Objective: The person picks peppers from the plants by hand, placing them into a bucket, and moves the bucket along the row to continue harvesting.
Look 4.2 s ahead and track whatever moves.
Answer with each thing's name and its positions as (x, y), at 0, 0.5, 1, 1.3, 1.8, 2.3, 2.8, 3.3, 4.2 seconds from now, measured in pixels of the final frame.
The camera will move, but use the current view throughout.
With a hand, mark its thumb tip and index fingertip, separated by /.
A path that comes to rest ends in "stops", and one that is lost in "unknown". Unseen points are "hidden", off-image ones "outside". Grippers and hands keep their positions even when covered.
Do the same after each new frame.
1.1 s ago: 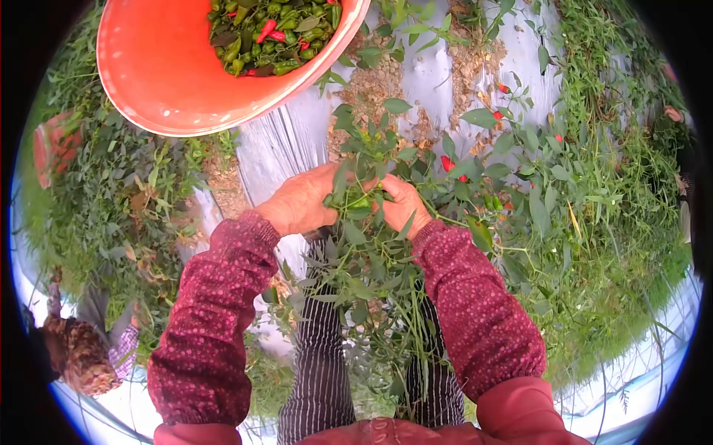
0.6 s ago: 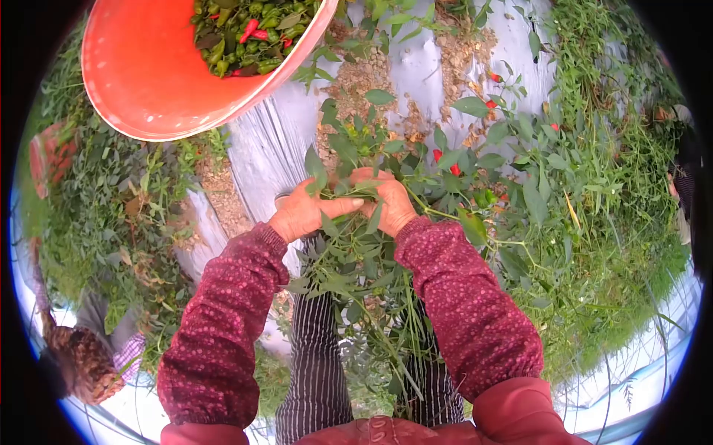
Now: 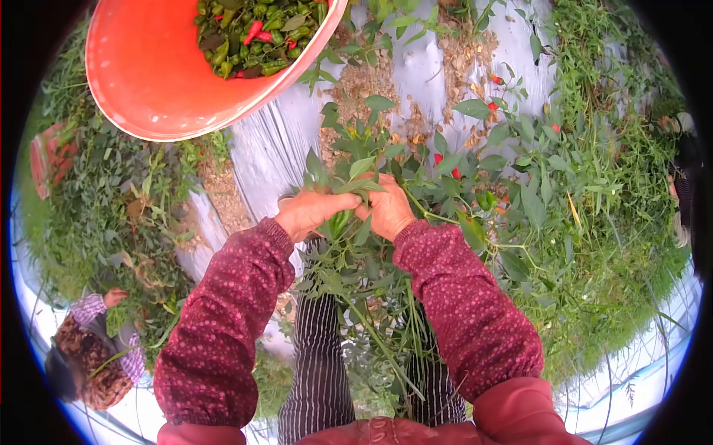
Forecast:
bunch of green peppers with leaves: (336, 222) (318, 245) (140, 98) hidden hidden hidden hidden hidden hidden
left hand: (360, 203)/(358, 202) (343, 235)/(344, 227) (148, 59)/(175, 36) (233, 119)/(235, 90) (332, 216)/(336, 200) (313, 223)/(316, 213) (372, 165)/(366, 160) (369, 176)/(363, 167) (416, 255)/(422, 251)
right hand: (359, 206)/(350, 193) (359, 210)/(341, 195) (365, 202)/(354, 191) (373, 208)/(356, 201) (378, 207)/(361, 192) (365, 217)/(357, 212) (360, 219)/(351, 216) (359, 213)/(351, 208) (510, 213)/(500, 212)

